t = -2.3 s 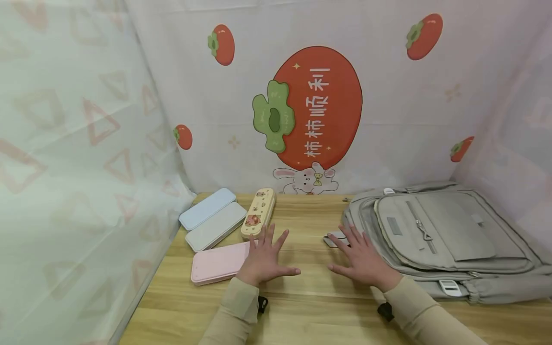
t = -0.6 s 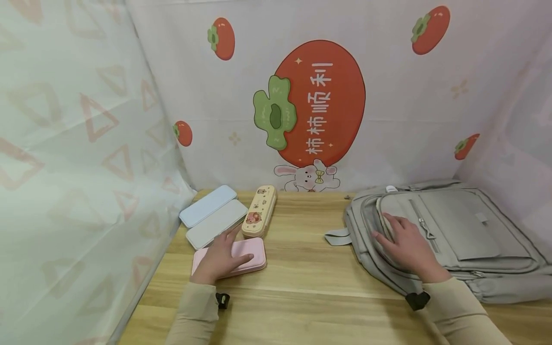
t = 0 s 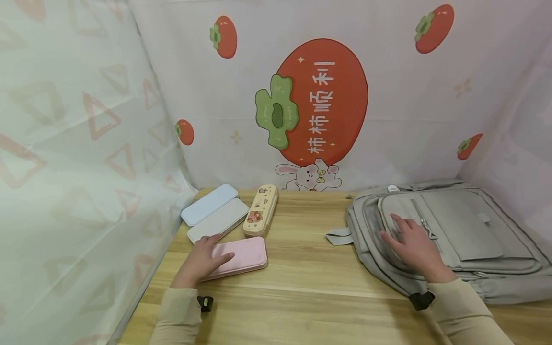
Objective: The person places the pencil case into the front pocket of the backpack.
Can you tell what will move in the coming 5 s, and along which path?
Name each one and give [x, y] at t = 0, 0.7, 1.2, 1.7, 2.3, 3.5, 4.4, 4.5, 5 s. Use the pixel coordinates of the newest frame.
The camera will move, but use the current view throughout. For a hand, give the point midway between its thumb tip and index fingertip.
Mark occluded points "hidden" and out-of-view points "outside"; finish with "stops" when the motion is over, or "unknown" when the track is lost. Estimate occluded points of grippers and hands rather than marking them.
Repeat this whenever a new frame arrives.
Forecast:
pink pencil case: [233, 258] [233, 258] [229, 255] [230, 254] [234, 259] [243, 254] [273, 243] [278, 242] [299, 234]
grey backpack: [448, 238] [448, 238] [448, 238] [445, 238] [445, 237] [437, 244] stops
left hand: [226, 247] [213, 254] [206, 258] [204, 262] [208, 271] [207, 262] [229, 252] [233, 250] [253, 241]
right hand: [390, 226] [397, 229] [393, 229] [392, 233] [394, 237] [402, 228] [408, 225] [410, 225] [415, 224]

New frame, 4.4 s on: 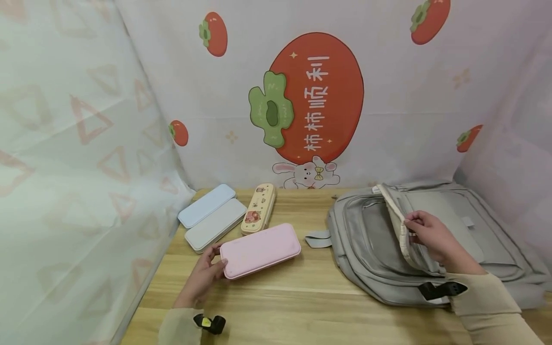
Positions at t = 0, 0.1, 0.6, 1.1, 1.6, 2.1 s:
pink pencil case: [260, 250] [266, 249] [285, 240] [298, 237] [317, 236] [332, 236]
left hand: [226, 253] [231, 252] [250, 242] [263, 237] [281, 234] [295, 229]
right hand: [407, 222] [409, 222] [414, 221] [416, 220] [418, 217] [422, 216]

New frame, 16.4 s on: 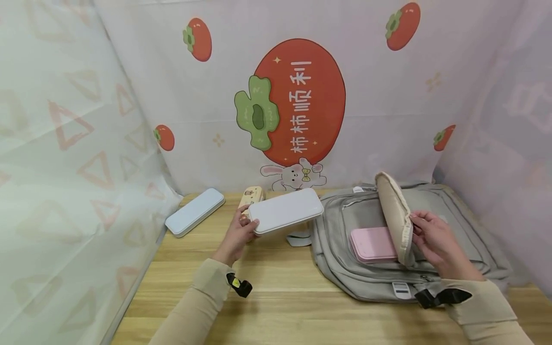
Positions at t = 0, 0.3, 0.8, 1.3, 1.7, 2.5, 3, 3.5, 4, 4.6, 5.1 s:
pale grey pencil case: [285, 211] [291, 211] [301, 213] [309, 212] [319, 211] [330, 213] [334, 212] [341, 215] [350, 214] [361, 213] [367, 213]
left hand: [254, 214] [258, 213] [268, 214] [276, 212] [286, 211] [298, 210] [304, 210] [312, 210] [320, 210] [332, 209] [340, 209]

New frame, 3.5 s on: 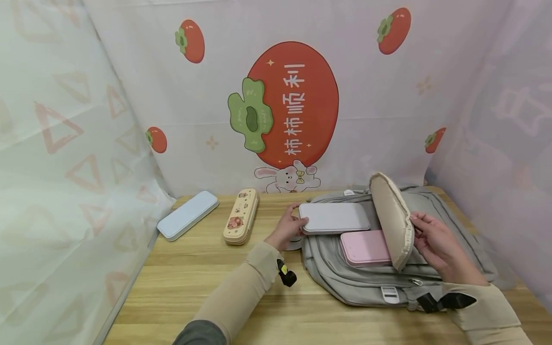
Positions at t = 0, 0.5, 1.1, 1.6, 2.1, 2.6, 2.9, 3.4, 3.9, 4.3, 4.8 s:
pale grey pencil case: [335, 217] [343, 216] [354, 215] [360, 214] stops
left hand: [306, 212] [314, 212] [326, 211] [334, 211] [342, 214] [344, 217] [339, 216] [312, 209] [286, 207] [265, 205] [228, 206]

